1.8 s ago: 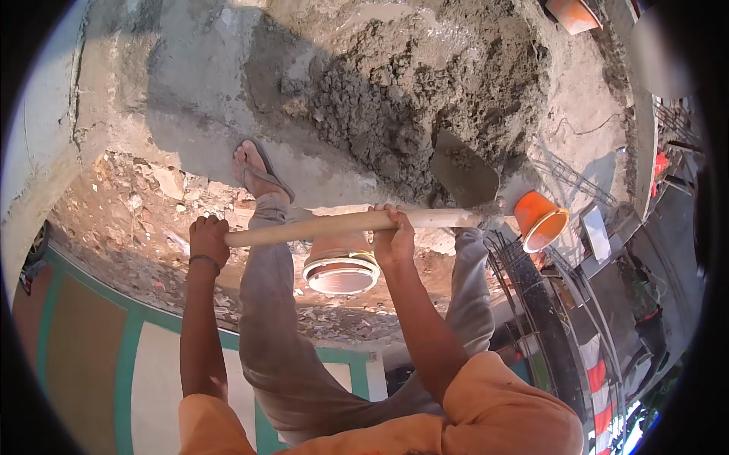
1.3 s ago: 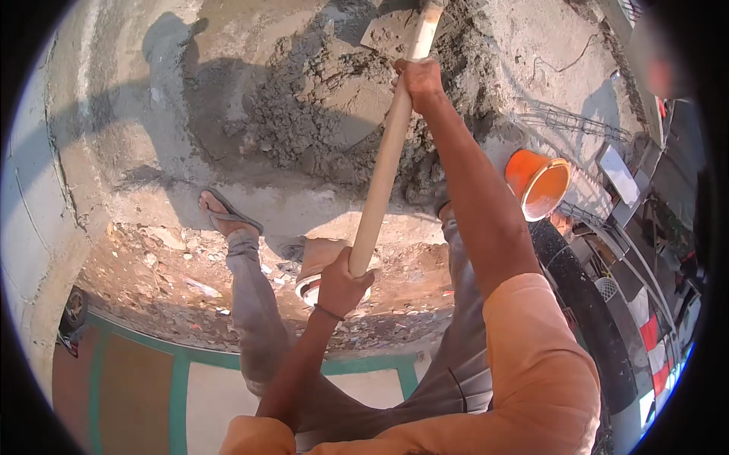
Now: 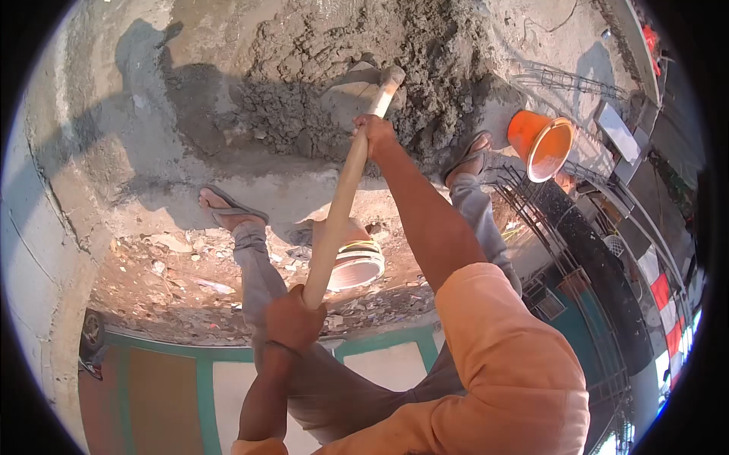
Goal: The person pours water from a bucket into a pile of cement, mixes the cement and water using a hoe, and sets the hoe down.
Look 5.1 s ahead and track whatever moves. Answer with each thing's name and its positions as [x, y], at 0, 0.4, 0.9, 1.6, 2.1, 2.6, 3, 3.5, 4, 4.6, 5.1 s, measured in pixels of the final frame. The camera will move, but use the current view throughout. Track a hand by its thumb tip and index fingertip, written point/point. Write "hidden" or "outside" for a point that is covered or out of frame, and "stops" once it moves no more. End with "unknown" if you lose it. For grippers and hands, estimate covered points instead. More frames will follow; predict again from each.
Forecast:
hoe with wooden handle: [358, 159] [372, 88] [394, 165] [408, 99] [399, 172] [367, 217] [368, 148] [449, 81] [395, 89] [422, 74] [403, 70]
left hand: [320, 306]/[305, 298] [437, 237]/[427, 228] [388, 324]/[374, 314] [379, 268]/[368, 249] [414, 323]/[391, 310] [203, 265]/[203, 259] [358, 299]/[340, 286] [494, 301]/[476, 287] [479, 240]/[465, 235] [541, 166]/[531, 157] [513, 167]/[511, 148]
right hand: [358, 119]/[356, 120] [404, 42]/[419, 37] [392, 131]/[403, 130] [429, 49]/[428, 46] [399, 128]/[400, 132] [340, 218]/[348, 214] [375, 95]/[374, 97] [564, 162]/[556, 156] [493, 261]/[481, 252] [531, 183]/[522, 180] [525, 264]/[519, 261]

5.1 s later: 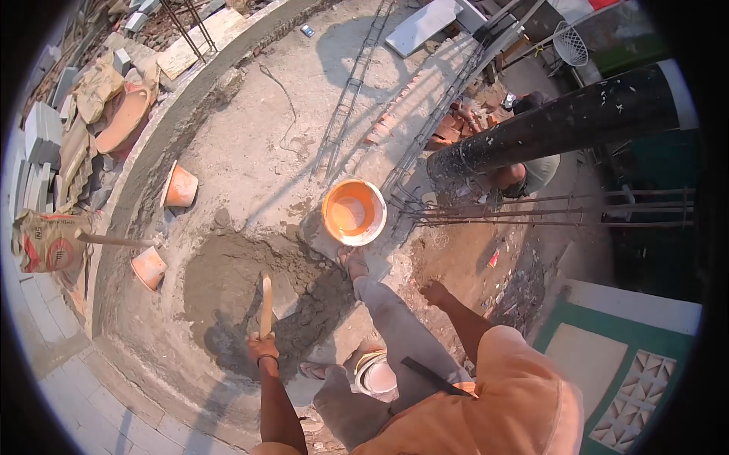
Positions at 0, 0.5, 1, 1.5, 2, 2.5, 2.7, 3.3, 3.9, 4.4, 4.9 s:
hoe with wooden handle: [268, 301] [260, 311] [260, 329] [269, 317] stops
left hand: [272, 336]/[263, 335] [263, 381]/[252, 375] [256, 440]/[259, 430] outside [335, 448]/[317, 436] outside [435, 453]/[432, 448] outside outside outside outside
right hand: [418, 290]/[422, 288] [457, 364]/[452, 365] outside/[311, 441] [401, 326]/[404, 320] [456, 278]/[455, 281] [407, 240]/[404, 235] [376, 270]/[380, 266] [388, 362]/[387, 355] [462, 395]/[456, 388] [461, 406]/[448, 408] [465, 304]/[465, 306]

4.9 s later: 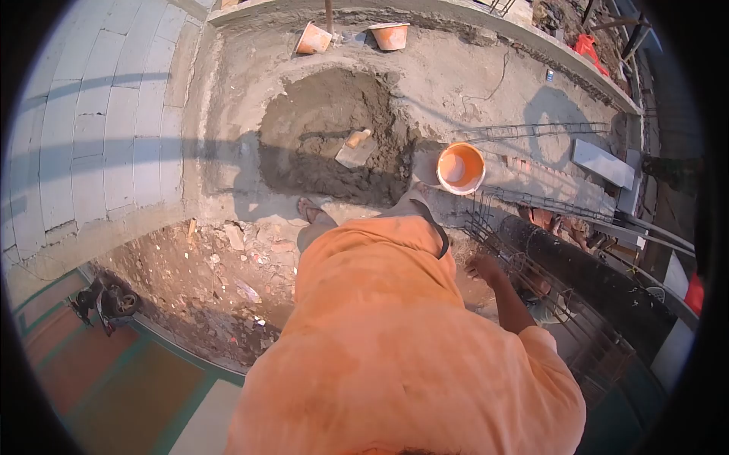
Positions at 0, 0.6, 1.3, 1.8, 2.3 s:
left hand: [325, 179]/[324, 154] [319, 261]/[313, 256] [129, 168]/[113, 106] [302, 212]/[301, 216] [332, 305]/[332, 307]
right hand: [470, 261]/[466, 263] [466, 151]/[460, 153] [488, 194]/[486, 196] [471, 149]/[468, 150] [480, 210]/[475, 212]

